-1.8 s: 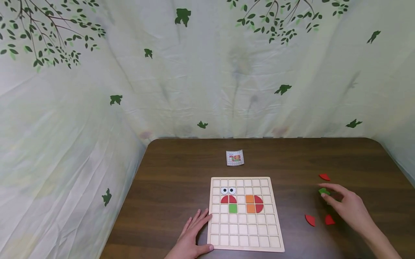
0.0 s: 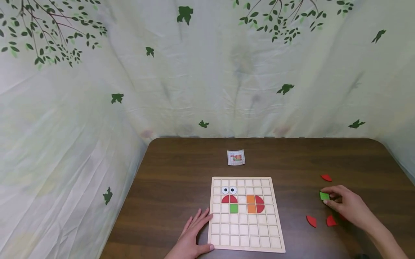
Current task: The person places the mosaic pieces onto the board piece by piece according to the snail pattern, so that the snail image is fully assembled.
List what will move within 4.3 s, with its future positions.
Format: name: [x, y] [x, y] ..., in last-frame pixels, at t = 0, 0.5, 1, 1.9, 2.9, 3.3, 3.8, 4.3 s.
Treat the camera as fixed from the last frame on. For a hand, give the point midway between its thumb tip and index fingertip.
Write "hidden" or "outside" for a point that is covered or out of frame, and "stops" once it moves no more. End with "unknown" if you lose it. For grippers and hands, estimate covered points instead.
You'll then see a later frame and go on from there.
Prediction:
green square tile: [324, 196] [321, 195] [298, 194] [258, 206] [243, 216] stops
right hand: [315, 197] [312, 197] [293, 194] [253, 206] [237, 217] [237, 217] [255, 216] [285, 217]

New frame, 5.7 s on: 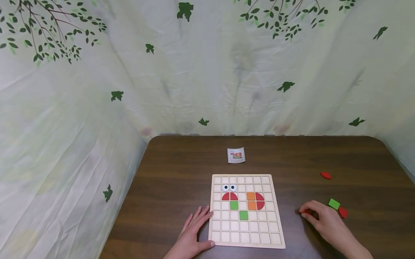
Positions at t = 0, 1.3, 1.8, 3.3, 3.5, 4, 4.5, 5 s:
red quarter-circle tile: hidden [249, 210] [234, 213] stops
right hand: [294, 215] [243, 212] [229, 214] [250, 211] [263, 210] [295, 198] [313, 177] [317, 174]

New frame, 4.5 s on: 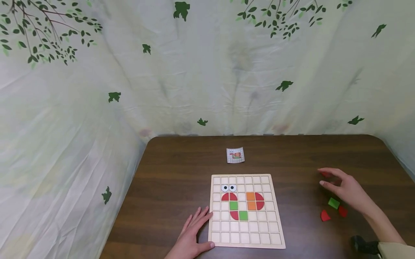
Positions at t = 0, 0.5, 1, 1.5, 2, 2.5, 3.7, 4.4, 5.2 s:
red quarter-circle tile: [326, 174] [326, 174] [324, 175] [324, 177] [306, 178] [284, 181] [243, 195] stops
right hand: [313, 176] [316, 173] [317, 175] [313, 179] [296, 180] [274, 183] [236, 194] [237, 197] [269, 206]

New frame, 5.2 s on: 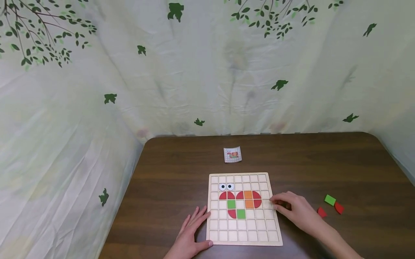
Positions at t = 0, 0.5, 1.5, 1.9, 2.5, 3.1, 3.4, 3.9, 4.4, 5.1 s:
green square tile: [330, 200] [329, 199] [328, 197] [323, 195] [294, 193] [268, 199] [259, 207] [250, 213] stops
right hand: [265, 205] [298, 202] [320, 198] [312, 195] [287, 193] [261, 199] [252, 207] [245, 214] [243, 214] [249, 216]

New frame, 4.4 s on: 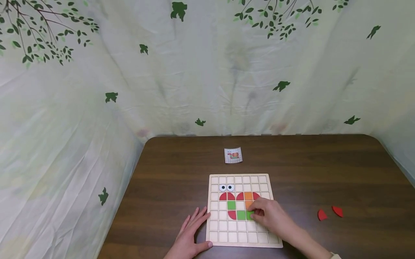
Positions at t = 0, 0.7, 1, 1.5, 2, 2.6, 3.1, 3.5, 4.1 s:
red quarter-circle tile: [322, 215] [322, 215] [322, 215] [322, 216] [321, 217] [319, 216] [300, 214] [276, 211] [259, 215]
right hand: [243, 215] [249, 218] [266, 216] [298, 215] [307, 217] [307, 218] [289, 215] [268, 214] [252, 216]

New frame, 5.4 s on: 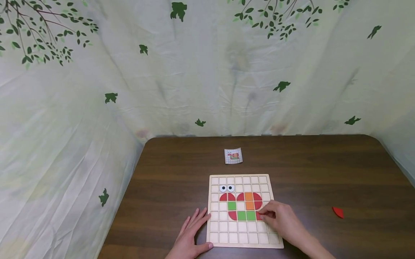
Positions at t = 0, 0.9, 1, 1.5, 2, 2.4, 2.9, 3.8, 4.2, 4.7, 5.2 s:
red quarter-circle tile: [338, 212] [337, 210] [337, 210] [337, 209] [328, 208] [322, 209] [306, 209] [271, 200] [256, 202] [243, 204] [240, 206]
right hand: [253, 217] [309, 211] [314, 209] [324, 208] [317, 208] [311, 210] [296, 210] [260, 202] [246, 203] [233, 204] [232, 205]

